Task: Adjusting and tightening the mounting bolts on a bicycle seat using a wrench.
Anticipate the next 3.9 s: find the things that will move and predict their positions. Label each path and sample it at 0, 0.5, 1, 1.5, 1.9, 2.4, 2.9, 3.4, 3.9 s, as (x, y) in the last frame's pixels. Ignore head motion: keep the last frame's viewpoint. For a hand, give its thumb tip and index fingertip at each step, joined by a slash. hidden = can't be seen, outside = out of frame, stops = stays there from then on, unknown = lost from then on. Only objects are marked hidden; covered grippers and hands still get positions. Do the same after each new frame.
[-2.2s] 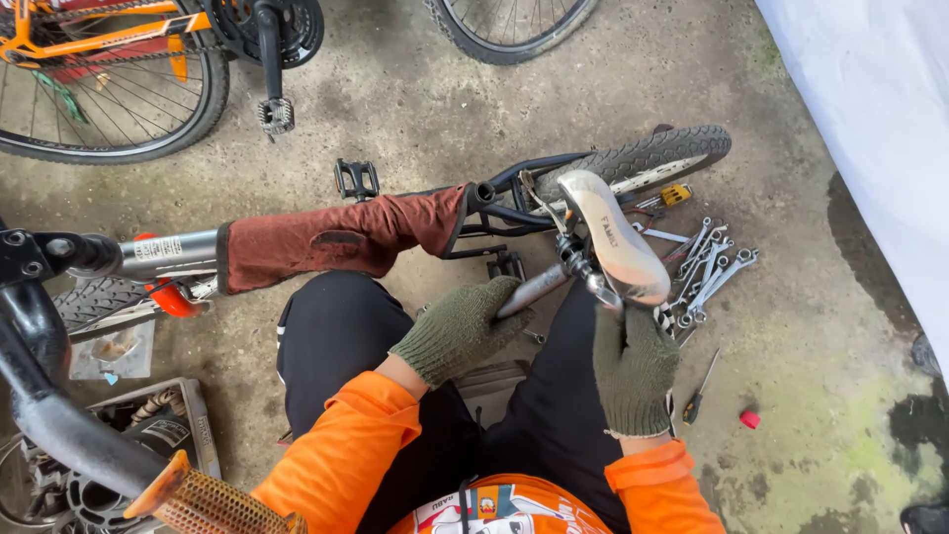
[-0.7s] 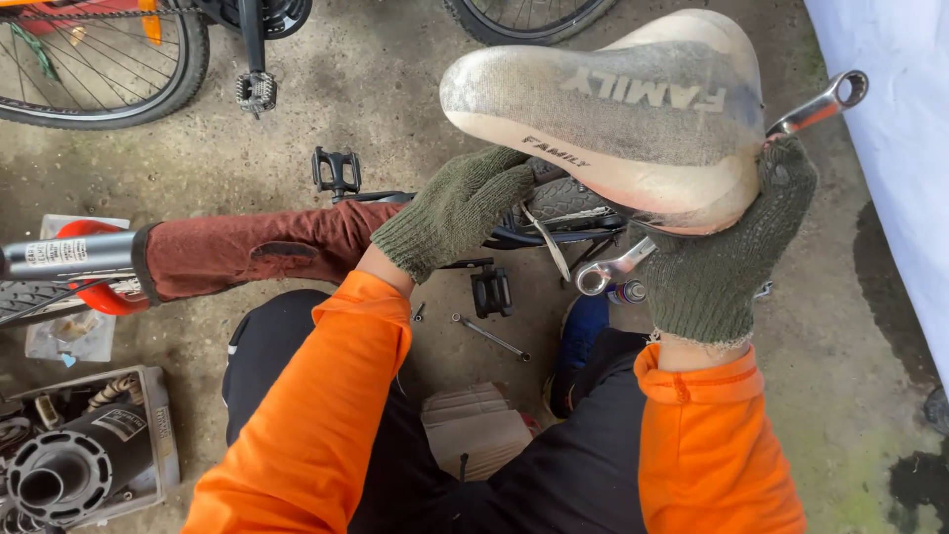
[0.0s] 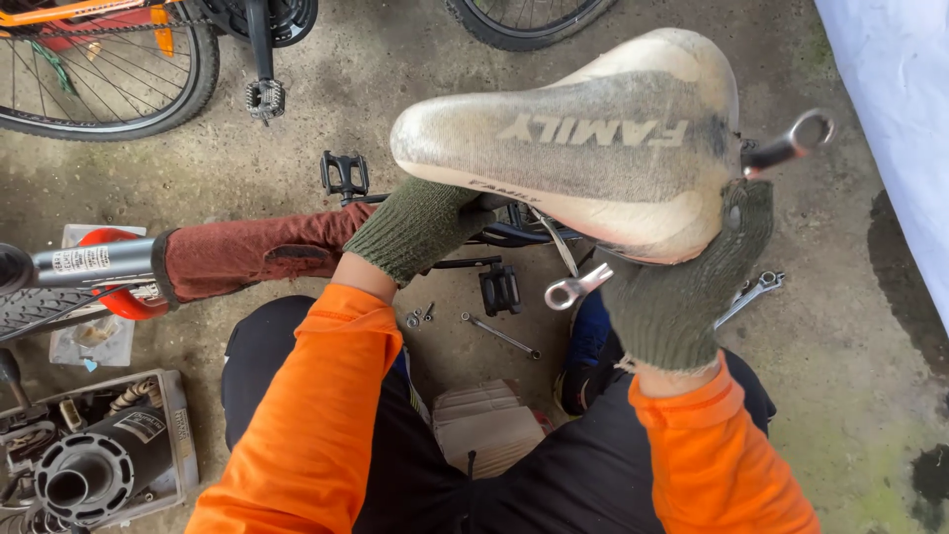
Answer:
worn beige FAMILY bicycle saddle with seat post: (593, 145) (611, 125) (574, 142) (582, 144) (561, 141) (555, 148) (567, 139) (565, 139) (555, 142)
long silver double-ended ring wrench: (688, 214) (692, 194) (670, 215) (678, 197) (655, 218) (651, 220) (660, 190) (661, 178) (657, 177)
left hand: (487, 207)/(500, 184) (488, 206)/(497, 173) (527, 209)/(512, 106) (560, 229)/(525, 107) (515, 189)/(505, 98) (490, 185)/(477, 146) (536, 197)/(497, 131) (535, 207)/(484, 131) (531, 216)/(472, 135)
right hand: (620, 196)/(686, 146) (674, 172)/(720, 138) (635, 197)/(687, 153) (739, 164)/(690, 131) (668, 188)/(667, 133) (689, 191)/(663, 138) (672, 167)/(692, 126) (710, 147)/(684, 127) (708, 146)/(671, 120)

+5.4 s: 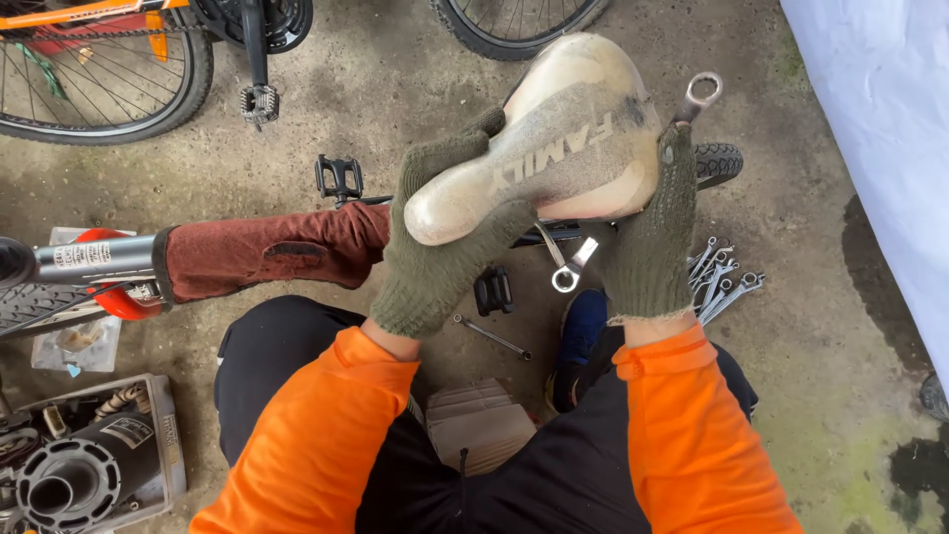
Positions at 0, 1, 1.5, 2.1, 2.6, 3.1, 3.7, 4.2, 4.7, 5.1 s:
worn beige FAMILY bicycle saddle with seat post: (549, 145) (548, 155) (544, 154) (540, 156) (536, 157) (549, 151) (537, 152) (536, 151) (549, 159) (567, 165)
long silver double-ended ring wrench: (636, 185) (632, 192) (627, 208) (624, 204) (618, 214) (640, 169) (633, 188) (634, 182) (647, 185) (662, 175)
rust-red cloth sleeve: (285, 249) (285, 249) (285, 249) (285, 249) (285, 249) (285, 249) (285, 249) (288, 244) (233, 255) (230, 261)
left hand: (530, 216)/(488, 139) (525, 226)/(476, 155) (515, 201)/(476, 134) (513, 205)/(473, 140) (504, 197)/(472, 132) (482, 204)/(465, 156) (460, 159)/(463, 119) (372, 207)/(343, 169) (354, 192)/(317, 153) (509, 205)/(486, 130)
right hand: (676, 145)/(636, 124) (666, 155)/(633, 140) (670, 168)/(627, 138) (668, 168)/(621, 144) (657, 172)/(619, 144) (640, 153)/(617, 135) (652, 152)/(627, 135) (641, 151)/(621, 135) (634, 160)/(622, 147) (662, 132)/(643, 131)

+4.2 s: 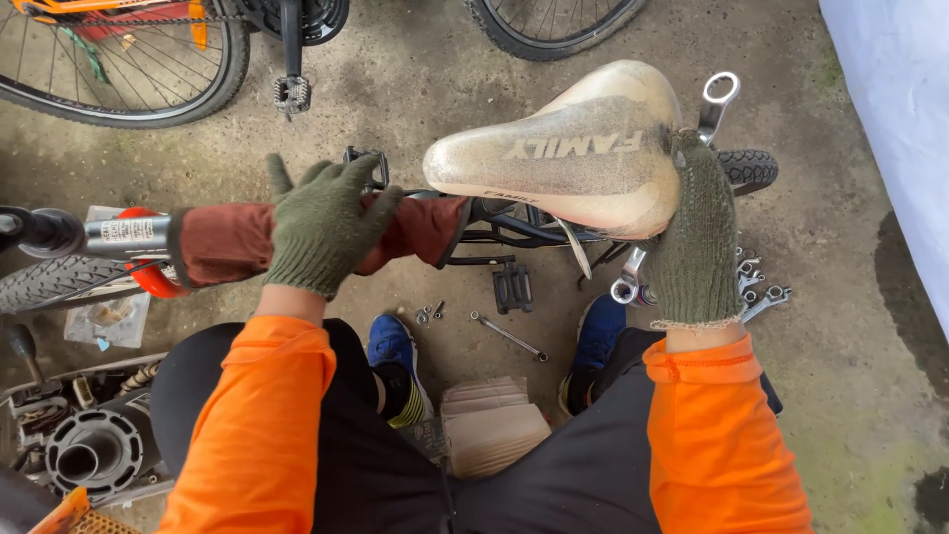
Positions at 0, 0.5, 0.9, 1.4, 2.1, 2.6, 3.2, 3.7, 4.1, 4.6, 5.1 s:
worn beige FAMILY bicycle saddle with seat post: (572, 154) (586, 163) (604, 170) (602, 177) (618, 174) (599, 183) (583, 182) (582, 185) (592, 185) (588, 192) (586, 196)
long silver double-ended ring wrench: (673, 190) (687, 193) (703, 183) (682, 227) (689, 180) (672, 180) (659, 189) (661, 203) (666, 173) (673, 209) (671, 226)
rust-red cloth sleeve: (319, 237) (268, 246) (274, 254) stops
left hand: (401, 204)/(375, 166) (387, 189)/(352, 149) (550, 208)/(533, 132) (534, 91)/(540, 100) (538, 188)/(542, 172) (517, 202)/(522, 190) (501, 181)/(505, 177) (502, 167)/(510, 157) (523, 237)/(522, 203) (512, 208)/(512, 177) (511, 183)/(500, 143)
right hand: (684, 158)/(661, 142) (674, 167)/(662, 153) (707, 140)/(686, 138) (697, 192)/(677, 164) (699, 161)/(663, 149) (678, 167)/(664, 135) (677, 182)/(662, 163) (673, 185)/(654, 168) (662, 184)/(645, 168) (638, 265)/(628, 249) (653, 302)/(645, 284)

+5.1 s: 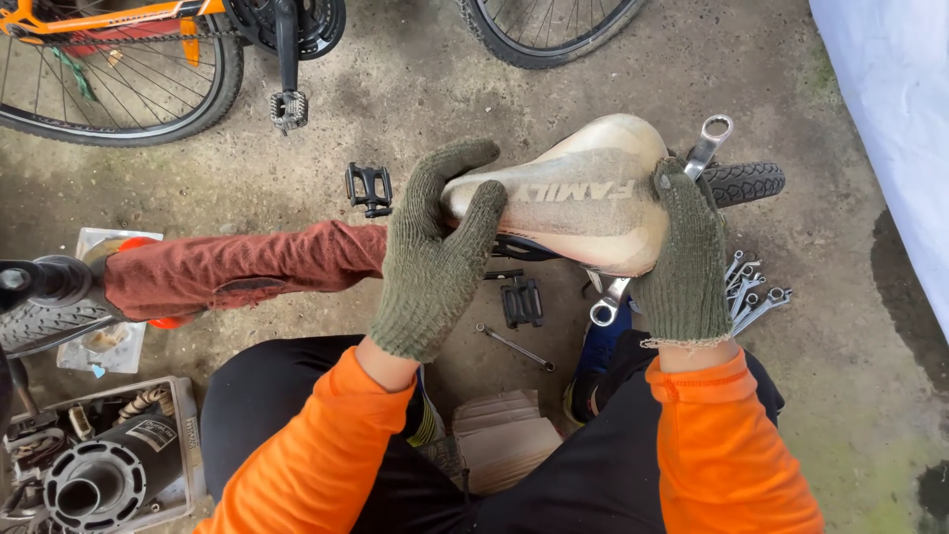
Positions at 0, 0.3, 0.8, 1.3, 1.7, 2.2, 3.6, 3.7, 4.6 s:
long silver double-ended ring wrench: (661, 221) (667, 181) (670, 212) (661, 213) (662, 178) (667, 190) (654, 202) stops
left hand: (499, 191)/(487, 151) (528, 264)/(509, 221) (508, 211)/(489, 162) (506, 199)/(475, 143) (518, 266)/(491, 216) (511, 228)/(482, 178) (518, 245)/(488, 186) (517, 246)/(483, 182) (527, 275)/(504, 184)
right hand: (646, 297)/(638, 279) (631, 316)/(626, 297) (659, 168)/(650, 152) (663, 166)/(655, 150) (645, 135)/(653, 113) (654, 151)/(650, 131) (673, 177)/(650, 161) (667, 181)/(644, 166) (684, 167)/(642, 153)

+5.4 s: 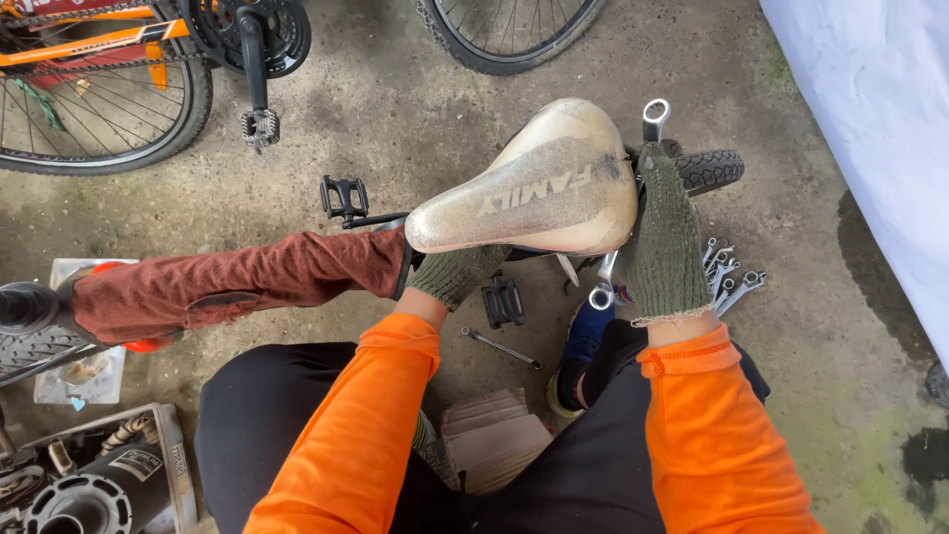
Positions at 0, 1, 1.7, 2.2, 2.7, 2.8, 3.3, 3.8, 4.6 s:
worn beige FAMILY bicycle saddle with seat post: (540, 187) (566, 165) (566, 165) (566, 165) (553, 145) (555, 144) (558, 152) stops
long silver double-ended ring wrench: (629, 205) (693, 256) (523, 318) (565, 298) (634, 232) (741, 248) (656, 264) (630, 293) (611, 279)
left hand: (519, 263)/(504, 210) (502, 299)/(502, 247) (536, 332)/(542, 277) (414, 232)/(453, 227) (496, 208)/(461, 133) (506, 216)/(473, 140) (508, 225)/(493, 166) (508, 203)/(509, 178) (538, 224)/(536, 153)
right hand: (644, 167)/(627, 142) (666, 268)/(665, 243) (530, 379)/(522, 347) (558, 374)/(552, 333) (592, 301)/(602, 280) (645, 312)/(654, 279) (590, 292)/(585, 278) (583, 294)/(569, 306) (623, 309)/(574, 311)

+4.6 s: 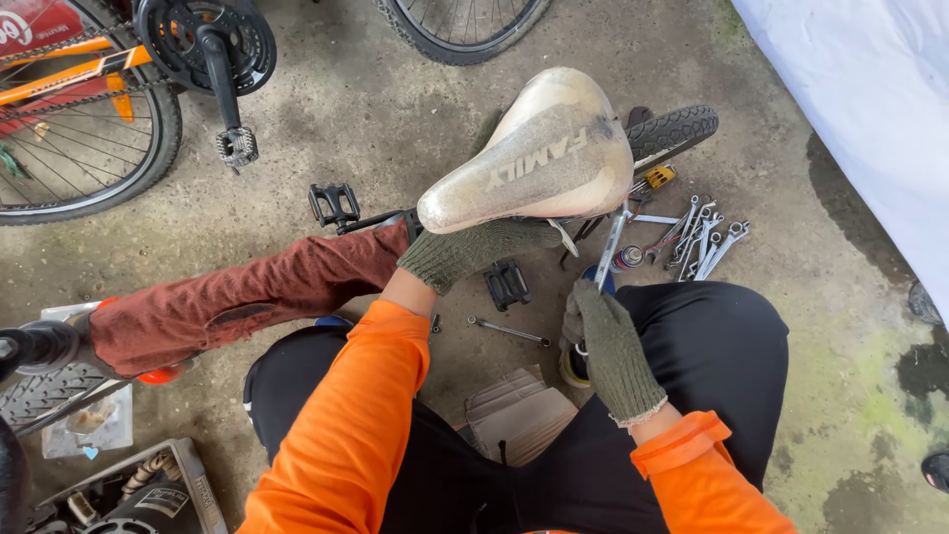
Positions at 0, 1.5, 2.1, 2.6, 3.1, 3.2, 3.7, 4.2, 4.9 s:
worn beige FAMILY bicycle saddle with seat post: (540, 156) (524, 147) (521, 136) (531, 135) (536, 135) stops
long silver double-ended ring wrench: (605, 267) (675, 166) (639, 125) (644, 132) (653, 133) (659, 137) (667, 155) (636, 155) (613, 176)
left hand: (530, 226)/(517, 155) (487, 216)/(465, 138) (478, 204)/(477, 129) (465, 213)/(446, 134) (455, 198)/(448, 136) (433, 171)/(442, 123) (482, 207)/(446, 127) (486, 210)/(452, 147) (492, 206)/(455, 143)
right hand: (621, 294)/(574, 303) (654, 193)/(603, 187) (625, 158)/(597, 167) (626, 168)/(607, 187) (637, 166)/(615, 188) (646, 165)/(618, 192) (613, 217)/(616, 184) (624, 209)/(637, 168) (597, 218)/(601, 198)

